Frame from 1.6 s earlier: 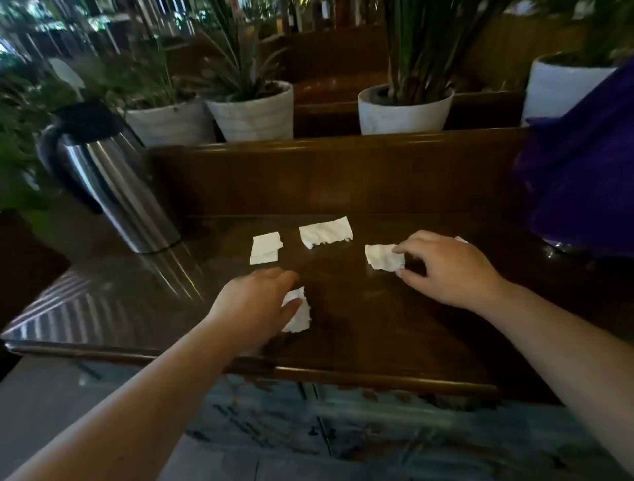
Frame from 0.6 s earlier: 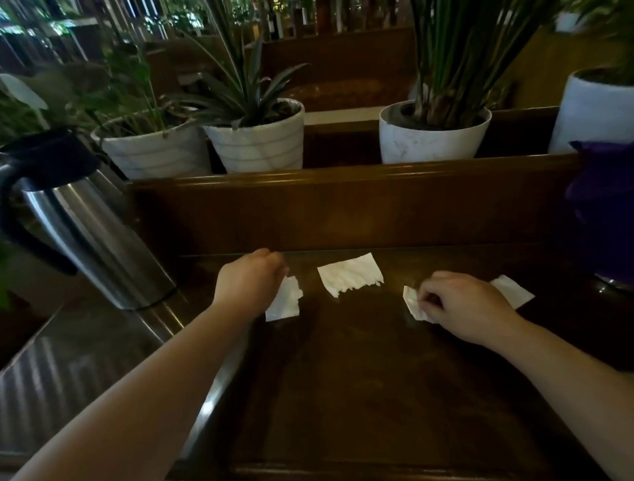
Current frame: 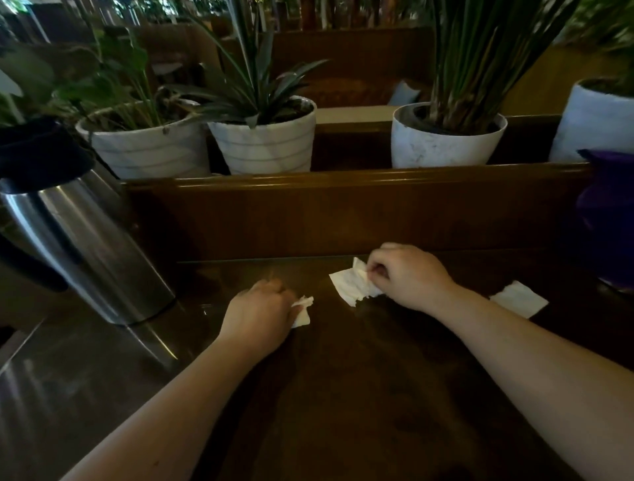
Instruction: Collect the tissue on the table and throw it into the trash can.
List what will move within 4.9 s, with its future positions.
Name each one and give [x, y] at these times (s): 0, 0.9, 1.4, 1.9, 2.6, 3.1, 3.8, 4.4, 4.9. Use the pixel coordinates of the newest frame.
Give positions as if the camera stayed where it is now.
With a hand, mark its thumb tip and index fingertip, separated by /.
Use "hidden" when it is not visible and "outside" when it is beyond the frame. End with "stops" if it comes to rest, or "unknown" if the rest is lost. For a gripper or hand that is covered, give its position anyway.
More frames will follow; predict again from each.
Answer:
white tissue piece with ragged edge: [304, 301] [415, 277] [454, 288] [478, 293] [598, 409] outside hidden hidden hidden
folded white tissue piece: [300, 316] [413, 296] [456, 307] [486, 313] [598, 449] outside outside outside outside
square white tissue piece: [519, 300] [505, 294] [508, 304] [515, 315] outside outside outside outside outside
left hand: [306, 300]/[301, 293] [417, 280]/[406, 279] [458, 289]/[444, 288] [484, 298]/[470, 292] [603, 415]/[569, 401] outside outside outside outside
right hand: [366, 268]/[366, 270] [511, 275]/[511, 276] [523, 295]/[524, 285] [530, 300]/[544, 303] outside outside outside outside outside

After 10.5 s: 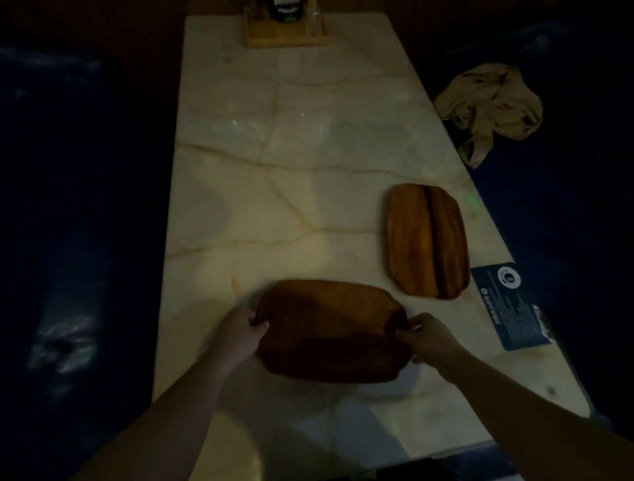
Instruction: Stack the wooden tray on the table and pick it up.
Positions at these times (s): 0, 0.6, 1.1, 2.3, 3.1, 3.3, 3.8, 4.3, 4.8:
plain brown wooden tray: [332, 330] [404, 294] [427, 249] [428, 241] [423, 248] [418, 258] [418, 269] [427, 255] outside
left hand: [267, 325]/[260, 333] [337, 301]/[333, 312] [402, 297]/[403, 306] [399, 275]/[399, 287] [391, 282]/[396, 292] [363, 268]/[365, 281] [364, 273]/[348, 282] [364, 281]/[353, 273] outside
right hand: [396, 332]/[404, 327] [466, 279]/[462, 261] [463, 203]/[457, 199] [449, 197]/[455, 197] [451, 200]/[453, 203] [470, 233]/[467, 238] [472, 249]/[469, 250] [483, 213]/[467, 208] [414, 287]/[388, 304]

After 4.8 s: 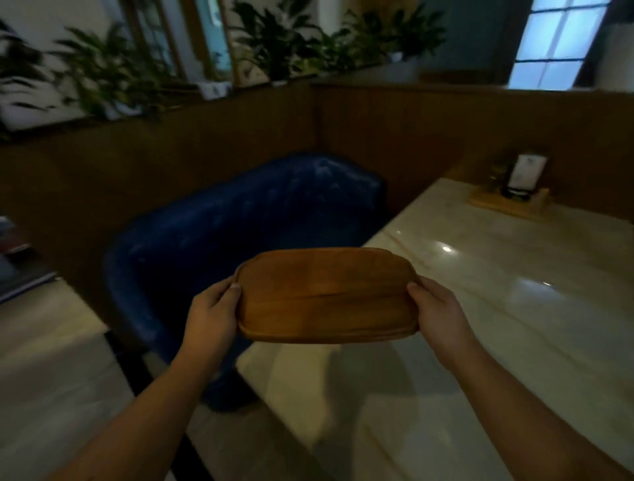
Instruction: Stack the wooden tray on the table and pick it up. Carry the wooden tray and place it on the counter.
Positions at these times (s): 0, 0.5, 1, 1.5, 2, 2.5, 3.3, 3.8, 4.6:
plain brown wooden tray: [326, 295] outside outside hidden hidden hidden hidden hidden hidden
left hand: [238, 281]/[248, 274] outside unknown
right hand: [410, 281]/[394, 276] outside outside unknown

